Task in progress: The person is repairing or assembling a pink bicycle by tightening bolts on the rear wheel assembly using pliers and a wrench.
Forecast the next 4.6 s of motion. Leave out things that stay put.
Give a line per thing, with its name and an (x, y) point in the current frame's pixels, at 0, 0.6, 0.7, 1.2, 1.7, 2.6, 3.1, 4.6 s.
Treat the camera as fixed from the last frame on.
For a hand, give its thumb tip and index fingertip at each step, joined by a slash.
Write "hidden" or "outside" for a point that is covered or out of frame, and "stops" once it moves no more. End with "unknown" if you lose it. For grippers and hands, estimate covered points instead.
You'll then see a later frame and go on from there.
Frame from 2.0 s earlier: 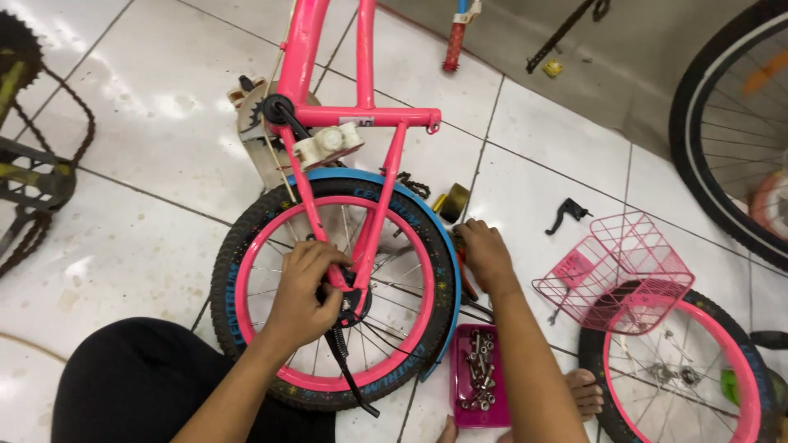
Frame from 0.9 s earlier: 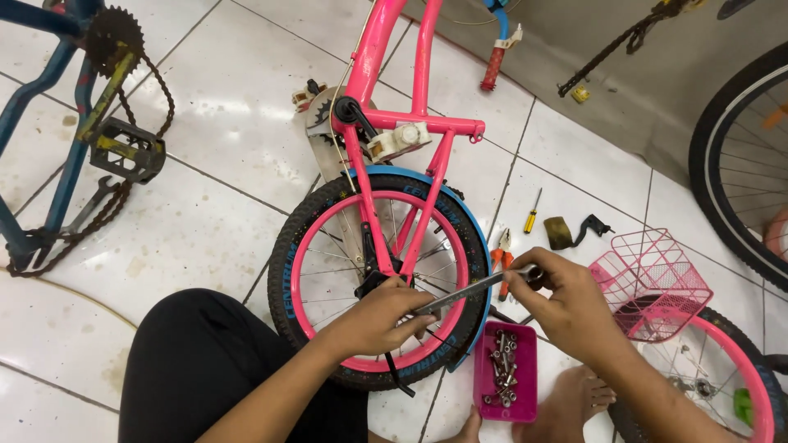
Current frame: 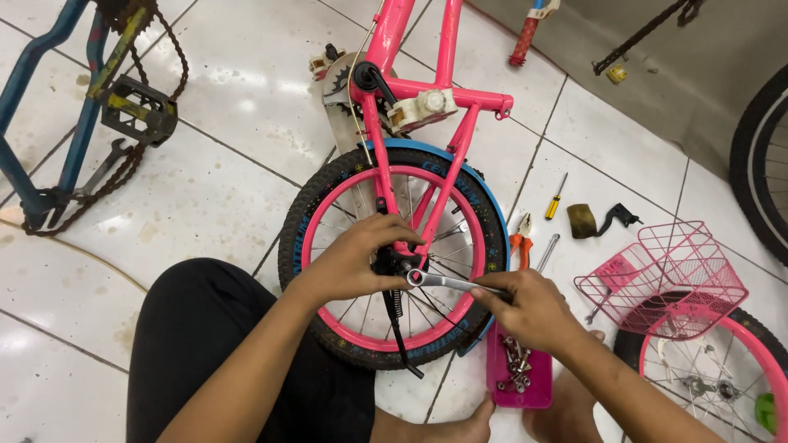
long silver ring wrench: (468, 285) (469, 271) (468, 269) (473, 276) (485, 271) (459, 228) (450, 215) (467, 242)
left hand: (410, 294)/(420, 247) (403, 286)/(401, 268) (402, 284)/(404, 264) (404, 278)/(409, 267) (408, 280)/(409, 258) (408, 279)/(399, 264) (409, 276)/(396, 265) (420, 269)/(405, 262)
right hand: (478, 294)/(469, 291) (460, 274)/(456, 274) (460, 272)/(456, 271) (467, 283)/(461, 269) (470, 270)/(465, 262) (442, 243)/(442, 241) (435, 238)/(435, 234) (450, 254)/(446, 255)

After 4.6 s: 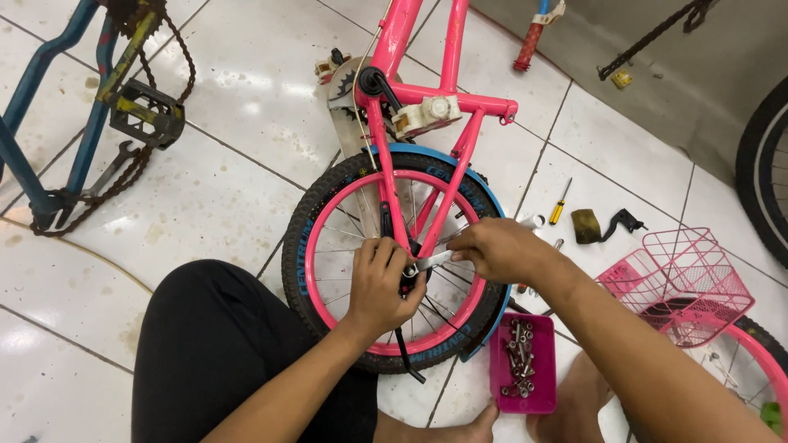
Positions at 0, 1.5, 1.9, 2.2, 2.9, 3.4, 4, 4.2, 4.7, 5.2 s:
long silver ring wrench: (474, 246) (462, 220) (472, 234) (477, 266) (474, 305) (491, 288) (549, 252) (542, 245) (535, 238) (549, 240)
left hand: (427, 273)/(412, 266) (428, 269)/(412, 267) (426, 270)/(414, 267) (427, 275)/(417, 263) (439, 282)/(442, 267) (446, 285)/(437, 269) (411, 279)/(421, 263) (413, 278)/(423, 262) (415, 280)/(420, 262) (420, 279)/(425, 261)
right hand: (457, 258)/(453, 259) (446, 244)/(445, 245) (453, 250)/(448, 250) (458, 273)/(445, 267) (468, 328)/(460, 316) (498, 304)/(499, 310) (544, 277)/(545, 284) (539, 284)/(544, 260) (542, 261)/(548, 253) (430, 288)/(423, 261)

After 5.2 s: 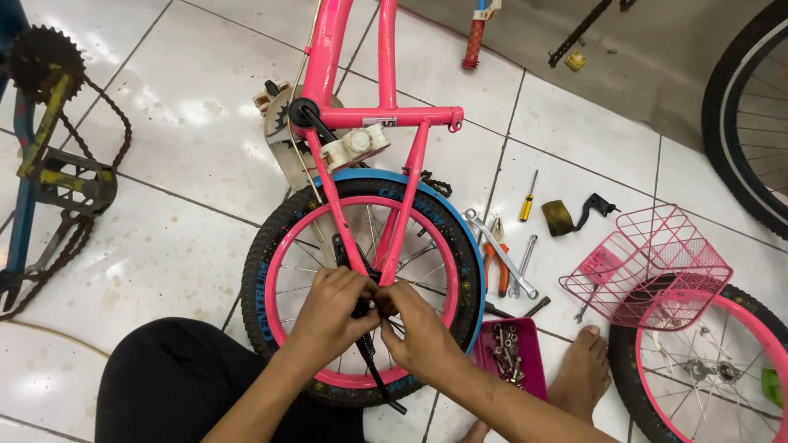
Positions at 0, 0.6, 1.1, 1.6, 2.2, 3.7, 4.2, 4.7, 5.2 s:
long silver ring wrench: (501, 253) (501, 253) (501, 253) (501, 253) (501, 253) (501, 268) (518, 263) (435, 324) (426, 303)
left hand: (374, 316)/(376, 297) (350, 312)/(361, 277) (364, 312)/(369, 282) (375, 317)/(371, 290) (376, 317)/(375, 289) (373, 315)/(372, 297) (379, 319)/(377, 295) (365, 335)/(371, 307) (366, 325)/(358, 314)
right hand: (384, 325)/(372, 298) (373, 315)/(371, 300) (371, 319)/(365, 297) (376, 324)/(361, 298) (374, 319)/(364, 298) (505, 301)/(511, 296) (533, 300)/(534, 309) (496, 340)/(469, 313) (447, 302)/(444, 284)

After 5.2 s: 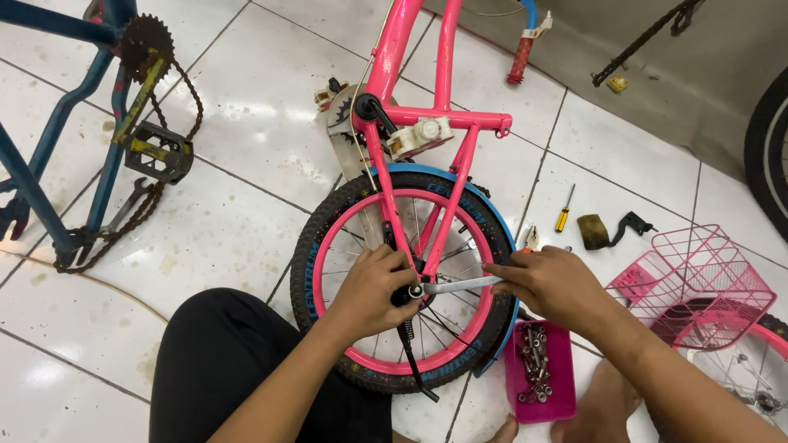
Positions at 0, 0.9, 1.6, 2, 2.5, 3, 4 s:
long silver ring wrench: (480, 282) (468, 256) (481, 261) (490, 286) (478, 277) (470, 309) (491, 301)
left hand: (417, 301)/(410, 290) (415, 294)/(408, 283) (417, 297)/(409, 285) (419, 299)/(413, 285) (416, 296)/(411, 283) (408, 294)/(409, 280) (412, 289)/(414, 274)
right hand: (496, 286)/(492, 270) (468, 264)/(463, 252) (443, 279)/(445, 277) (446, 290)/(455, 296) (445, 286)/(440, 279) (443, 305)/(437, 290) (477, 304)/(470, 308)

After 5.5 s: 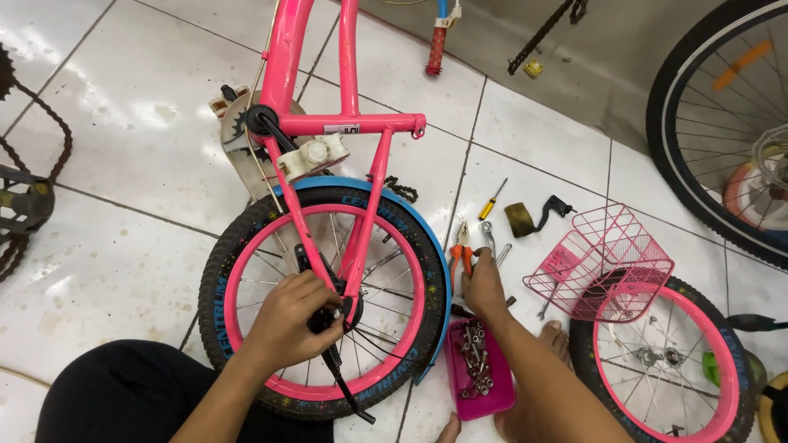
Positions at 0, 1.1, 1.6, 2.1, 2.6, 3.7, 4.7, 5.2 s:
orange-handled pliers: (461, 255) (368, 338) (359, 336) (357, 332) (360, 332) (371, 307) (364, 333) (363, 339)
left hand: (336, 318)/(338, 306) (299, 310)/(302, 266) (326, 350)/(339, 306) (339, 325)/(354, 284) (338, 332)/(354, 280) (326, 342)/(295, 252) (335, 337)/(300, 253) (368, 364)/(358, 308)
right hand: (468, 277)/(476, 254) (410, 331)/(398, 318) (396, 319)/(383, 315) (360, 391)/(377, 303) (375, 369)/(384, 312) (403, 325)/(387, 280) (383, 361)/(384, 323) (386, 343)/(386, 338)

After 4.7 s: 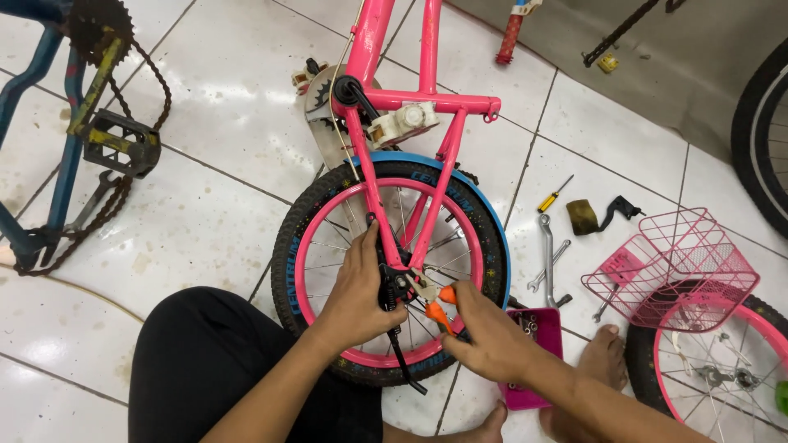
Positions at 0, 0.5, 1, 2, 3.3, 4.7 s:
left hand: (403, 308)/(379, 224) (433, 337)/(437, 279) (449, 336)/(455, 331) (445, 341)/(449, 338) (413, 308)/(404, 254) (460, 338)/(465, 326)
right hand: (448, 337)/(449, 301) (452, 320)/(450, 316) (455, 316)/(444, 299) (454, 299)/(445, 288) (448, 292)/(435, 276) (459, 285)/(444, 280)

